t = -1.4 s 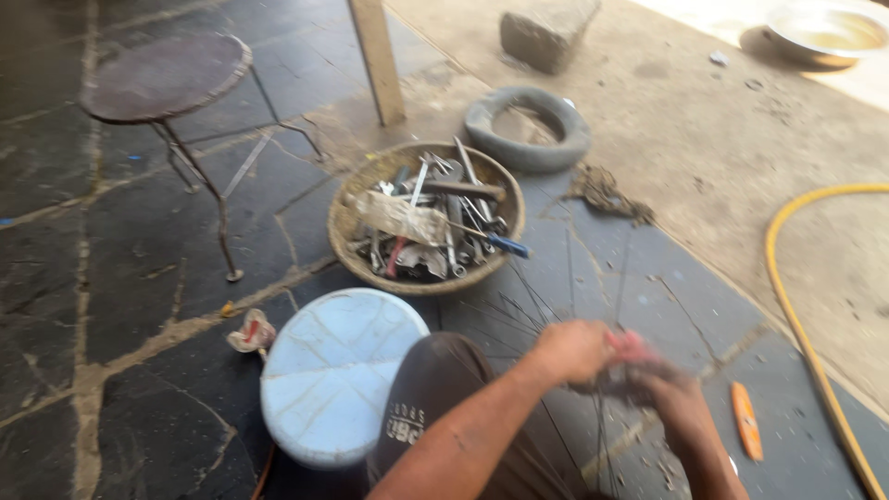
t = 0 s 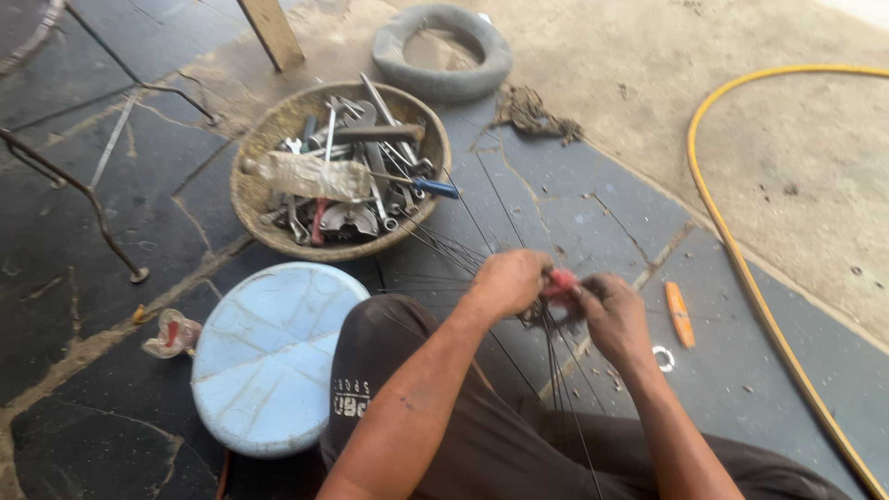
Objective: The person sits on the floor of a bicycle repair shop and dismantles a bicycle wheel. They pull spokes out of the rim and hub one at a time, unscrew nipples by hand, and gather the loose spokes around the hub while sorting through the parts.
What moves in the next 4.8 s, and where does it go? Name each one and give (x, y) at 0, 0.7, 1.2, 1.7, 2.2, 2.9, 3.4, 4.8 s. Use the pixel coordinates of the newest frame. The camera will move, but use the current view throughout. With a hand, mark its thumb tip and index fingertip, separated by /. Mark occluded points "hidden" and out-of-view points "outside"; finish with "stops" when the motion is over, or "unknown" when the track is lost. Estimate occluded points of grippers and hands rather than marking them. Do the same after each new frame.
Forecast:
bicycle wheel hub with spokes: (542, 303) (533, 303) (547, 303) (555, 304) (561, 293) (603, 274) (507, 231) (530, 232)
fuzzy red and blue hub brush: (560, 283) (563, 278) (571, 281) (568, 274) (579, 263) (627, 249) (510, 210) (570, 232)
left hand: (543, 282)/(543, 277) (544, 263)/(537, 260) (556, 278)/(549, 270) (566, 291)/(549, 271) (579, 281)/(560, 246) (613, 284)/(614, 275) (488, 194)/(514, 226) (505, 214)/(508, 229)
right hand: (577, 287)/(576, 290) (601, 313)/(612, 285) (575, 290)/(572, 281) (582, 277)/(575, 278) (600, 264)/(582, 262) (665, 272)/(649, 255) (506, 247)/(506, 240) (555, 289)/(566, 271)

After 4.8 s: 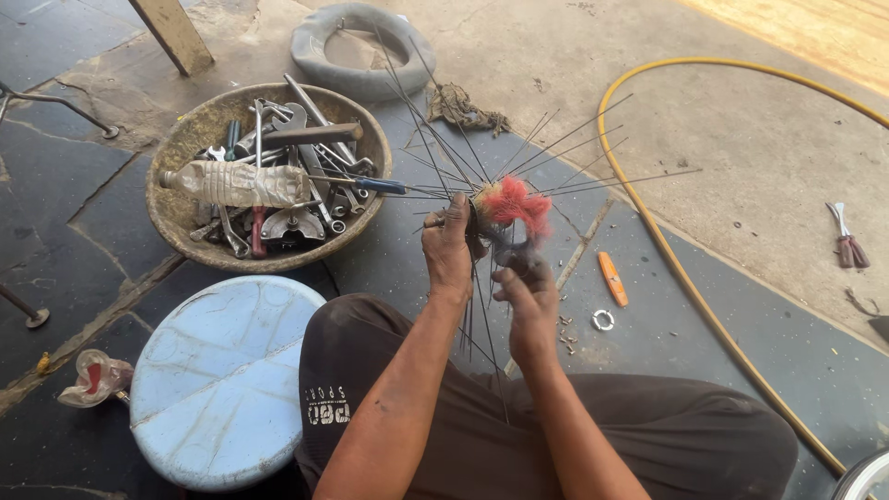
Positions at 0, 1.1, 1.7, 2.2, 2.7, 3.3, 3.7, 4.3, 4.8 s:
bicycle wheel hub with spokes: (482, 215) (473, 220) (476, 219) (477, 218) (475, 213) (445, 203) (454, 202) (470, 179) (523, 211)
fuzzy red and blue hub brush: (518, 211) (497, 195) (496, 198) (502, 194) (498, 187) (458, 204) (468, 205) (483, 182) (536, 223)
left hand: (458, 200)/(460, 216) (441, 198)/(462, 215) (444, 202)/(461, 224) (449, 198)/(462, 224) (456, 197)/(449, 213) (416, 181)/(442, 200) (429, 181)/(451, 195) (446, 152)/(463, 177) (518, 179)/(503, 172)
right hand: (512, 266)/(519, 248) (488, 246)/(491, 232) (492, 242)/(488, 240) (508, 237)/(507, 230) (516, 215)/(508, 214) (486, 231)/(472, 244) (485, 251)/(479, 247) (497, 225)/(495, 226) (535, 245)/(527, 239)

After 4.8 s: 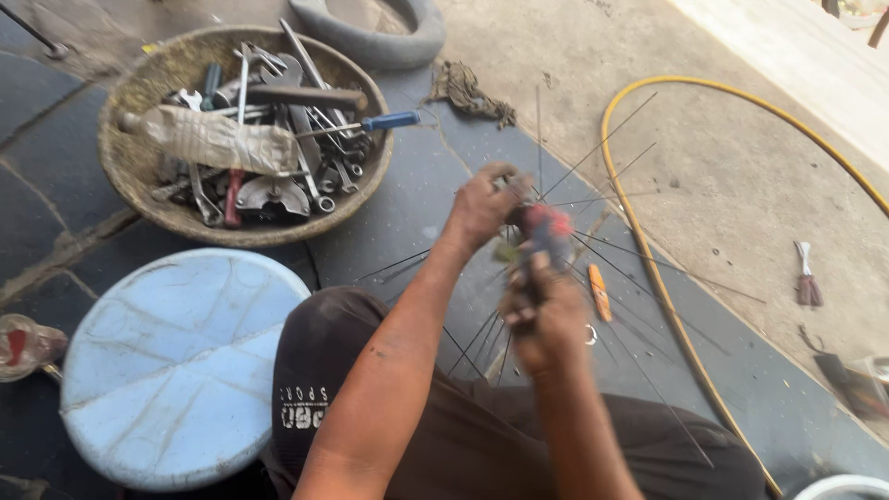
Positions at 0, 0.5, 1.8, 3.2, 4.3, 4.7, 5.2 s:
bicycle wheel hub with spokes: (528, 215) (526, 235) (518, 250) (499, 226) (550, 215) (559, 206) (589, 222)
fuzzy red and blue hub brush: (546, 233) (556, 237) outside hidden hidden hidden hidden
left hand: (529, 182)/(511, 170) (540, 211)/(501, 192) (529, 228)/(511, 213) (509, 203)/(479, 177) (515, 204)/(509, 167) (515, 210)/(519, 162) (502, 209)/(544, 185)
right hand: (543, 257)/(534, 248) (595, 262)/(588, 265) outside (629, 256)/(624, 246) (592, 262)/(596, 255) (552, 291)/(497, 288) (641, 269)/(573, 240)

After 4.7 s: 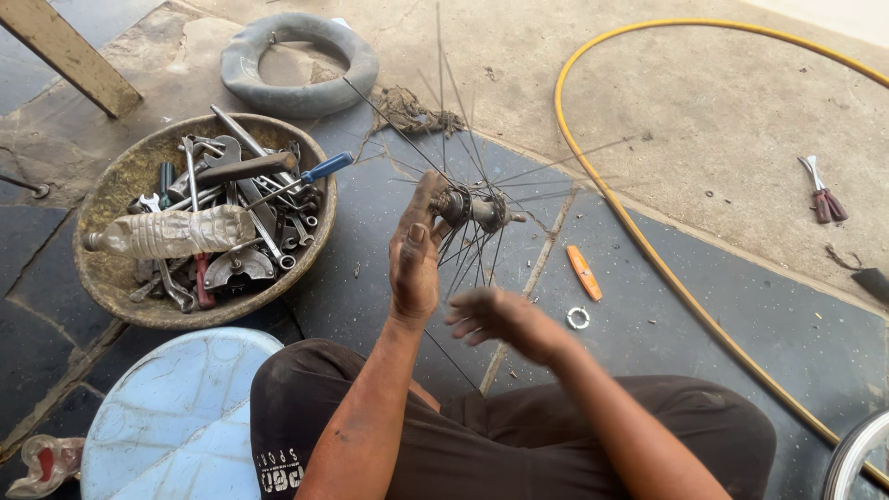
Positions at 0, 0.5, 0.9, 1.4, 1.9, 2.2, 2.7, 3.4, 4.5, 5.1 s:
bicycle wheel hub with spokes: (472, 210) (504, 217) (564, 250) (593, 258) (566, 235) (510, 245) (493, 230) (489, 234) (451, 216) (461, 224)
left hand: (420, 228)/(428, 176) (411, 230)/(454, 193) (454, 242)/(499, 257) (505, 282)/(525, 243) (480, 239)/(509, 226) (452, 225)/(475, 236) (439, 227)/(455, 236) (440, 227)/(450, 231) (391, 216)/(413, 219) (388, 214)/(406, 218)
right hand: (501, 291)/(457, 299) (589, 245)/(522, 231) (629, 238)/(565, 225) (667, 241)/(594, 230) (595, 221)/(567, 173) (518, 215)/(520, 182) (488, 255)/(509, 201) (504, 255)/(511, 199) (466, 300)/(477, 259) (462, 283)/(468, 275)

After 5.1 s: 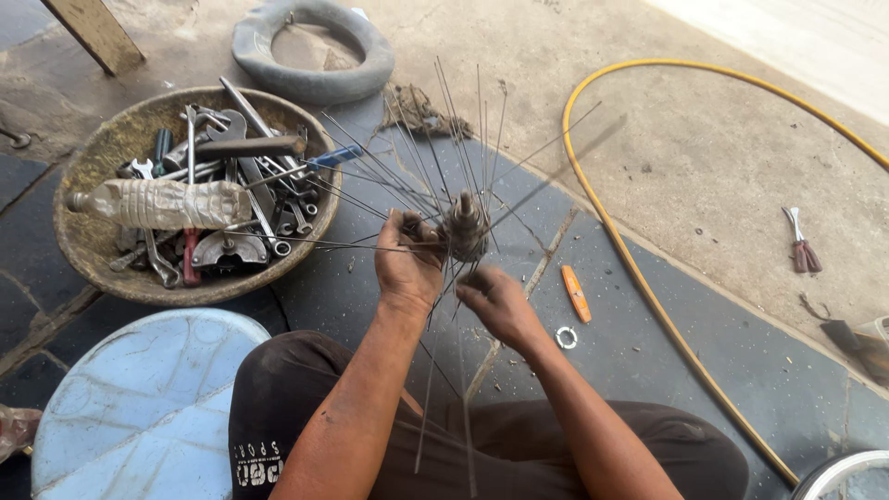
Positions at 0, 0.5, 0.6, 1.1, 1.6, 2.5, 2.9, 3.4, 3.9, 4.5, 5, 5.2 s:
bicycle wheel hub with spokes: (465, 232) (458, 227) (457, 226) (450, 227) (465, 233) (503, 262) stops
left hand: (393, 213)/(411, 219) (386, 212)/(414, 220) (383, 213)/(414, 222) (381, 212)/(433, 208) (386, 212)/(421, 226) (413, 220)/(446, 236) (411, 225)/(445, 238) (412, 227)/(447, 238) (409, 228)/(443, 238) stops
right hand: (459, 291)/(465, 284) (476, 276)/(477, 273) (473, 277)/(474, 273) (473, 279)/(481, 277) (475, 277)/(490, 270) (549, 247)/(548, 247) (548, 243)/(552, 246) (545, 243)/(555, 251) (532, 257)/(544, 262) (536, 255)/(533, 251) (542, 257)/(544, 244) (541, 250)/(543, 247)

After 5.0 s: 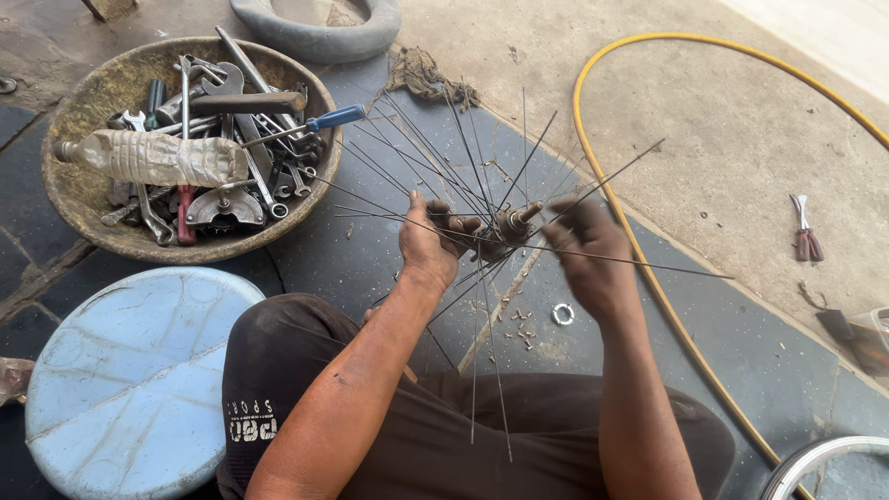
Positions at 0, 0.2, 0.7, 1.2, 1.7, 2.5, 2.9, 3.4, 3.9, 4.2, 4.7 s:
bicycle wheel hub with spokes: (504, 232) (503, 234) (475, 208) (470, 207) (480, 216) (503, 225) (508, 228) (491, 219) (508, 232) (484, 220) (484, 221)
single metal spoke: hidden hidden hidden hidden hidden (605, 252) (625, 247) (582, 225) (734, 215) hidden hidden
left hand: (408, 195)/(441, 207) (408, 197)/(440, 208) (383, 188)/(413, 198) (379, 186)/(405, 196) (385, 189)/(412, 202) (405, 186)/(436, 201) (410, 188)/(441, 203) (399, 190)/(429, 201) (415, 188)/(446, 206) (392, 184)/(425, 201) (393, 187)/(424, 203)
right hand: (546, 228)/(549, 215) (545, 221)/(547, 218) (475, 258)/(486, 248) (486, 283)/(497, 273) (519, 225)/(522, 223) (702, 268)/(710, 255) (718, 254)/(718, 242) (570, 222)/(564, 213) (673, 211)/(666, 209) (542, 249)/(540, 248) (500, 237)/(504, 235)

